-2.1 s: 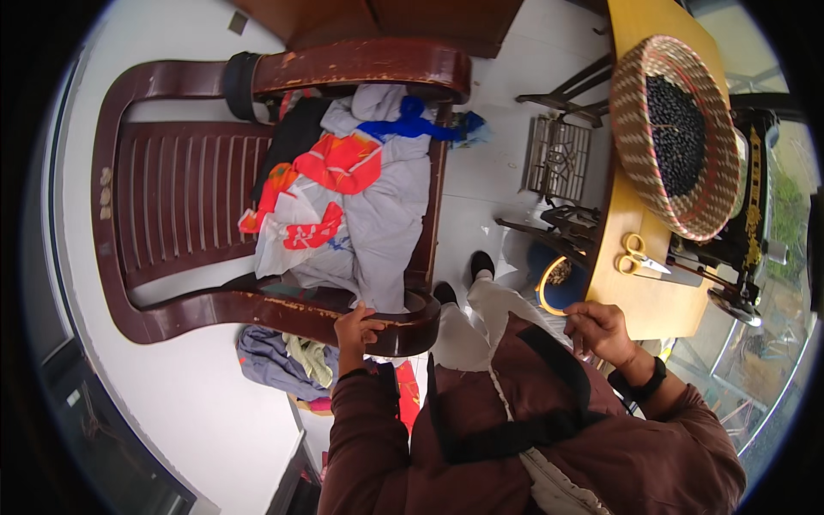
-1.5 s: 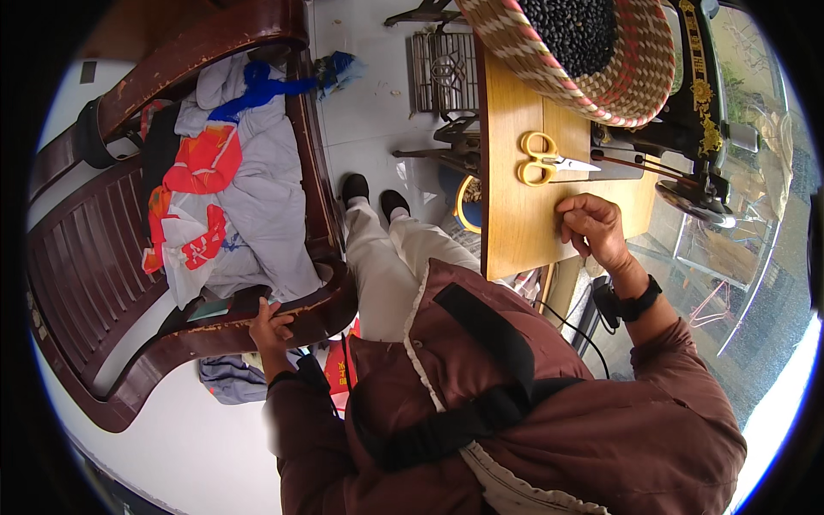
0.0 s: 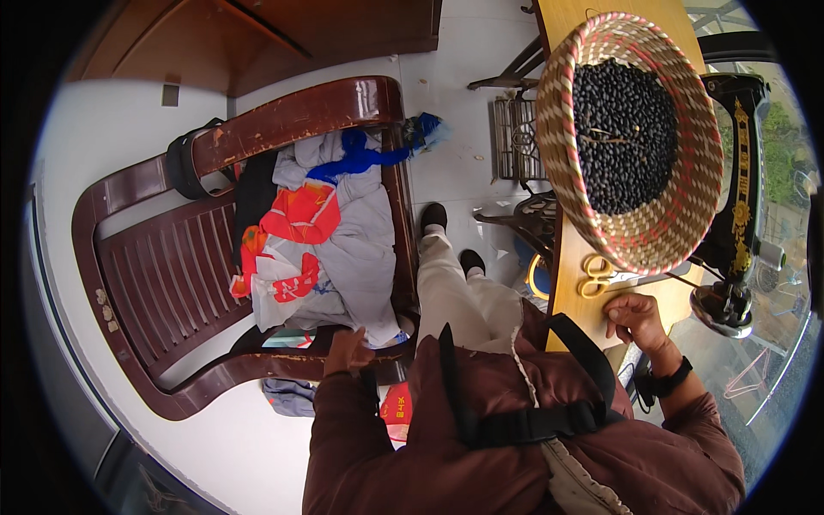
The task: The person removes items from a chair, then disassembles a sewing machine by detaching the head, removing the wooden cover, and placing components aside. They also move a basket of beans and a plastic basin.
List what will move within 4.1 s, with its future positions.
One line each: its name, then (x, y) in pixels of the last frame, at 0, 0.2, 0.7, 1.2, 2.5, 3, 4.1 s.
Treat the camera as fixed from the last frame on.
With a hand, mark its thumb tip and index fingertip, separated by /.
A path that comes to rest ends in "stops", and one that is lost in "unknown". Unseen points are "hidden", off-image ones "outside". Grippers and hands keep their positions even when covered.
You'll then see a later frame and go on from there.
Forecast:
red floral fabric scrap: (297, 215) (297, 215) (297, 215) (297, 215) (313, 230) (334, 299) (352, 284)
solid royal blue fabric scrap: (357, 156) (357, 156) (361, 155) (361, 164) (321, 166) stops
left hand: (361, 326)/(366, 342) (359, 250)/(359, 260) (368, 175)/(343, 150) (371, 188)/(359, 174) (315, 232)/(307, 229) (401, 320)/(394, 327) (340, 281)/(343, 283)
right hand: (612, 309)/(608, 314) (613, 314)/(609, 317) (614, 329)/(611, 323) (648, 306)/(628, 299) (633, 313)/(629, 317) stops

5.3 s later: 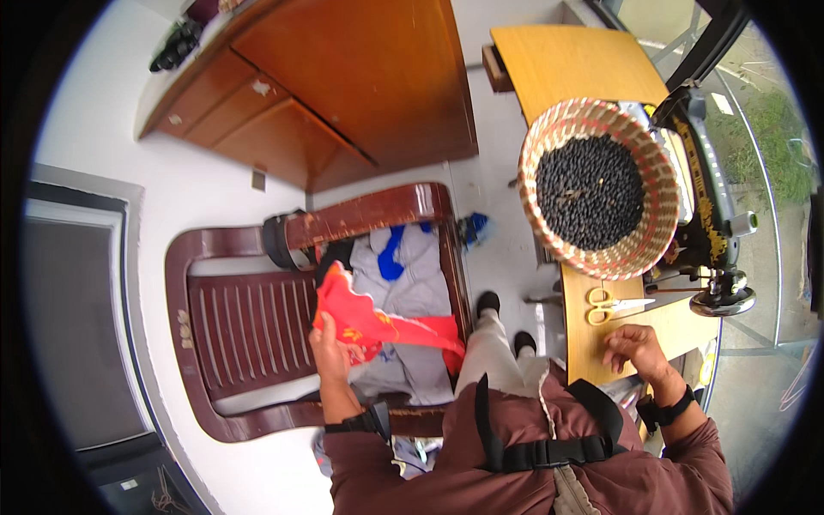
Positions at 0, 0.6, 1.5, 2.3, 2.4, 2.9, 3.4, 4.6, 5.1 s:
red floral fabric scrap: (367, 322) (528, 326) (517, 326) (516, 340) (504, 341) (439, 361) (425, 381) (421, 396) (417, 417)
left hand: (319, 311)/(336, 303) (504, 358)/(527, 353) (472, 311)/(481, 296) (482, 334)/(489, 322) (463, 336)/(467, 326) (397, 401)/(400, 399) (369, 402)/(374, 401) (362, 410)/(375, 417) (359, 423)/(369, 429)
right hand: (613, 341)/(607, 344) (550, 390)/(537, 348) (557, 323)/(548, 325) (555, 360)/(548, 353) (557, 367)/(546, 352) (550, 412)/(538, 399) (523, 407)/(518, 392) (493, 254)/(491, 248) (501, 239)/(503, 235)

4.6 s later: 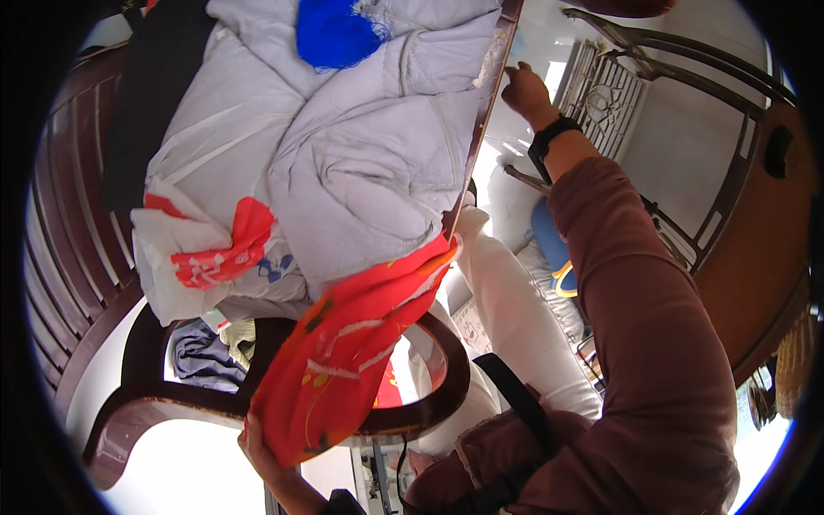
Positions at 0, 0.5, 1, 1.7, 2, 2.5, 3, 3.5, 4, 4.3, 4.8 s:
red floral fabric scrap: (345, 350) (338, 381) (337, 374) (320, 389) (329, 373) (343, 350) (301, 333) (366, 370) (389, 424) (404, 448) (382, 448)
blue patterned fabric scrap: hidden hidden hidden (518, 145) (514, 170) (377, 460) outside (290, 514) (339, 514) (355, 496) (355, 514)
left hand: (245, 411)/(266, 402) (248, 430)/(264, 425) (260, 426)/(277, 420) (271, 380)/(292, 386) (267, 361)/(288, 363) (269, 345)/(287, 347) (267, 327)/(286, 324) (233, 370)/(278, 364) (365, 455)/(363, 436) (378, 476)/(375, 460) (330, 471)/(333, 461)
right hand: (510, 86)/(507, 75) (510, 65)/(512, 61) (535, 88)/(538, 92) (534, 146)/(540, 145) (529, 167)/(545, 169) (440, 447)/(411, 424) outside (386, 493)/(388, 479) outside/(424, 504) (373, 430)/(315, 437) (403, 485)/(389, 473)

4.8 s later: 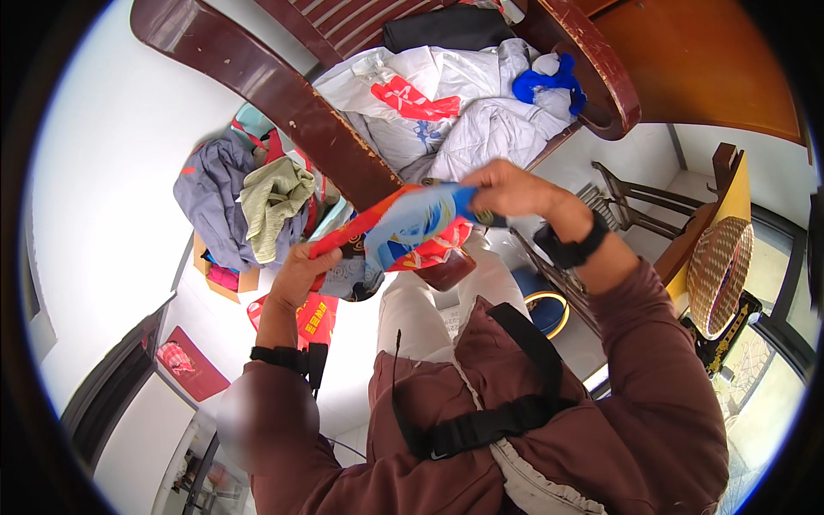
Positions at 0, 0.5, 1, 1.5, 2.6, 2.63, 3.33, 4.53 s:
red floral fabric scrap: (418, 242) (353, 210) (350, 192) (350, 214) (378, 241) (378, 239) (363, 255) (400, 217)
blue patterned fabric scrap: (409, 225) (452, 273) (393, 227) (377, 233) (378, 230) (377, 229) (449, 260) hidden
left hand: (336, 253)/(341, 253) (273, 220)/(290, 212) (318, 240)/(335, 230) (343, 272)/(343, 260) (383, 278)/(395, 271) (381, 279)/(393, 270) (369, 280)/(370, 255) (446, 291)/(449, 276)
right hand: (474, 211)/(461, 210) (445, 281)/(435, 279) (357, 322)/(360, 315) (387, 286)/(371, 282) (388, 261)/(372, 266) (389, 265)/(374, 267) (467, 165)/(462, 180) (364, 164)/(355, 171)

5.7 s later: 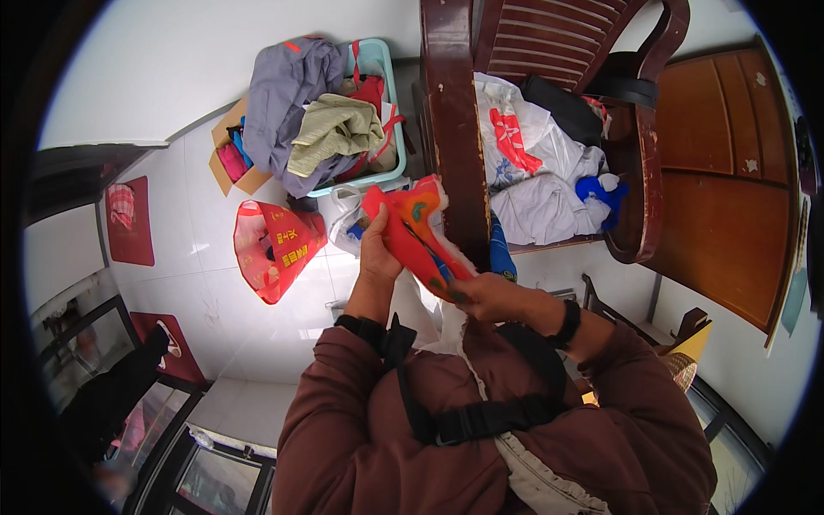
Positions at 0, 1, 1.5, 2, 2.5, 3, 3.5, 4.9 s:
red floral fabric scrap: (418, 236) (417, 230) (404, 207) (407, 204) (338, 179) (313, 202) (507, 174) (424, 166)
blue patterned fabric scrap: (470, 264) (489, 162) (398, 234) (402, 226) (399, 209) (381, 222) (456, 169) (396, 144)
left hand: (376, 203)/(402, 196) (337, 201)/(363, 184) (325, 201)/(369, 181) (366, 196)/(378, 182) (359, 173)/(348, 146) (269, 199)/(275, 186) (332, 204)/(342, 194) (295, 212)/(291, 203)
right hand: (457, 308)/(446, 291) (494, 167)/(484, 143) (405, 240)/(398, 203) (413, 237)/(412, 229) (402, 249)/(400, 200) (479, 233)/(477, 226) (594, 125)/(580, 111) (479, 270)/(494, 236)

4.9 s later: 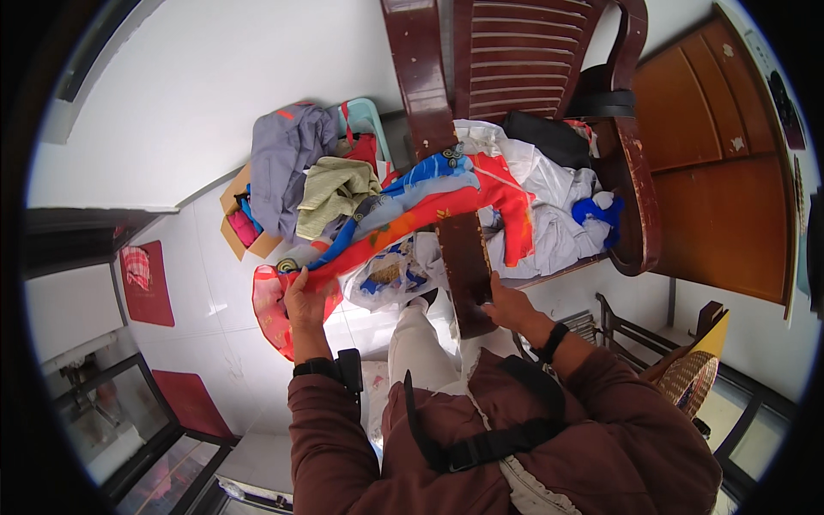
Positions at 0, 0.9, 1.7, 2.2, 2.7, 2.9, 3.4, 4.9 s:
red floral fabric scrap: (425, 216) (484, 194) (484, 194) (484, 194) (484, 194) (484, 194) (484, 194) hidden
blue patterned fabric scrap: (393, 200) (446, 165) (446, 165) (446, 165) (446, 165) (446, 165) hidden hidden
woven basket of black beans: (688, 384) (688, 384) (688, 384) (688, 384) (688, 384) (688, 384) (688, 384) (720, 363)
left hand: (307, 270)/(302, 262) (428, 237)/(430, 235) (482, 270)/(477, 276) (473, 276)/(463, 276) (462, 260)/(454, 260) (459, 258)/(451, 257) (627, 296)/(613, 295) (715, 321)/(709, 323)
right hand: (486, 309)/(497, 274) (525, 313)/(537, 294) (591, 409)/(601, 400) (584, 408)/(590, 404) (583, 406)/(587, 399) (585, 402)/(586, 397) (582, 400)/(582, 397) (575, 383)/(575, 385)

